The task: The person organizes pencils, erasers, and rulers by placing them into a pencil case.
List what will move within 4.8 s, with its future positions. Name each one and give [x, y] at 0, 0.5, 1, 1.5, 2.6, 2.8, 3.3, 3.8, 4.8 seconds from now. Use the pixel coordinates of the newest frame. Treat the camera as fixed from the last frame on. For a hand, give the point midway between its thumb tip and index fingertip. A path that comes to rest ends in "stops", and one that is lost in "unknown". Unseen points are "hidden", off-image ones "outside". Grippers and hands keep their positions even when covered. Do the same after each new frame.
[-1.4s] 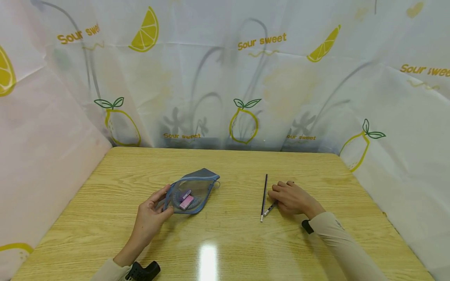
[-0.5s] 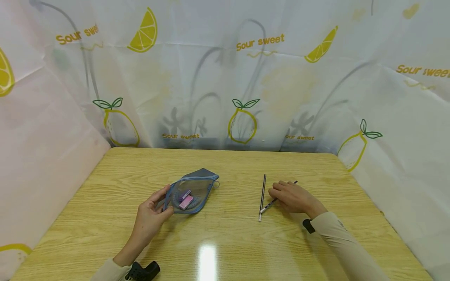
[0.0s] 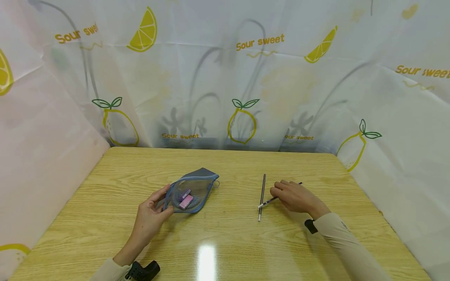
dark pencil with white end: [280, 195] [280, 193] [279, 191] [278, 191] [272, 189] [271, 189] [268, 189] [262, 189] [248, 191]
right hand: [273, 196] [272, 196] [271, 195] [271, 195] [263, 193] [262, 193] [259, 191] [253, 191] [241, 193]

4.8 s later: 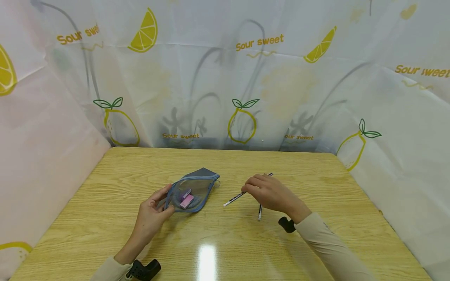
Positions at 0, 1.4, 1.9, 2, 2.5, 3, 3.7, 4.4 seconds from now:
dark pencil with white end: [248, 190] [227, 197] [221, 201] [219, 202] [212, 205] [207, 206] [201, 207] [198, 206]
right hand: [241, 192] [221, 199] [214, 202] [213, 202] [206, 205] [201, 206] [194, 207] [191, 205]

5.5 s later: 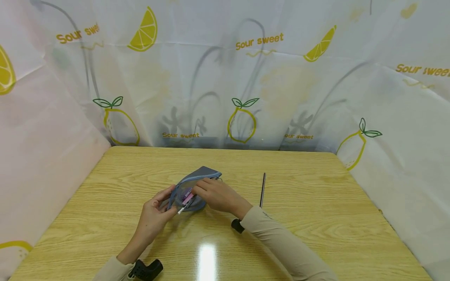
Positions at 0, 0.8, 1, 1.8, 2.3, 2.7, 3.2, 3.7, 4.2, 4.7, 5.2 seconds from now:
dark pencil with white end: [197, 195] [193, 194] [193, 193] [191, 195] [190, 195] [189, 195] [189, 195] [188, 195] [188, 194] [188, 193] [188, 190]
left hand: [172, 198] [174, 200] [174, 200] [174, 201] [175, 203] [176, 204] [177, 206] [177, 207] [176, 204] [175, 203] [174, 200]

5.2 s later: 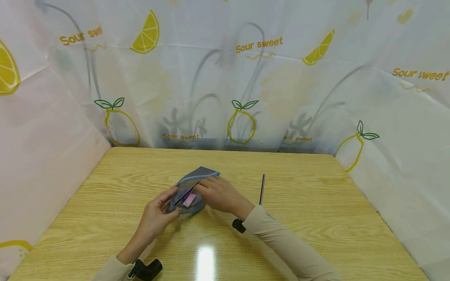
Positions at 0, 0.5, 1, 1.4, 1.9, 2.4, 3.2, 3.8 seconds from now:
right hand: [193, 192] [196, 191] [199, 191] [203, 190] [209, 188] [215, 185] [226, 187] [234, 188]

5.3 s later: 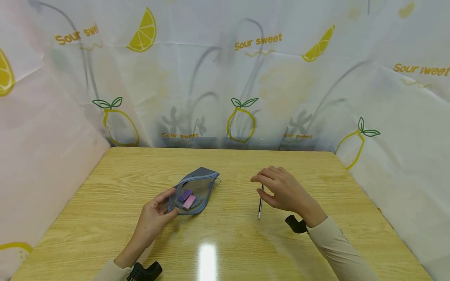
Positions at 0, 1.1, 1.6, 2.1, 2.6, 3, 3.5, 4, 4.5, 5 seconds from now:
right hand: [251, 187] [256, 192] [257, 193] [256, 197] stops

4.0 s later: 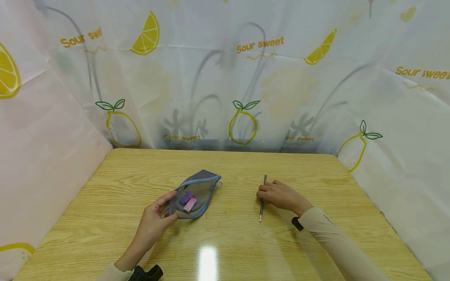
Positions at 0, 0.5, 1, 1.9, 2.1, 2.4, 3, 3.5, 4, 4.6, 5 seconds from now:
dark pencil with white end: [263, 198] [264, 198] [265, 196] [265, 193] [265, 193] [264, 191] [260, 192] [257, 192] [252, 193] [244, 193] [238, 195]
right hand: [259, 202] [259, 202] [259, 199] [258, 197] [258, 195] [256, 194] [252, 195] [249, 196] [245, 197] [237, 198] [231, 198]

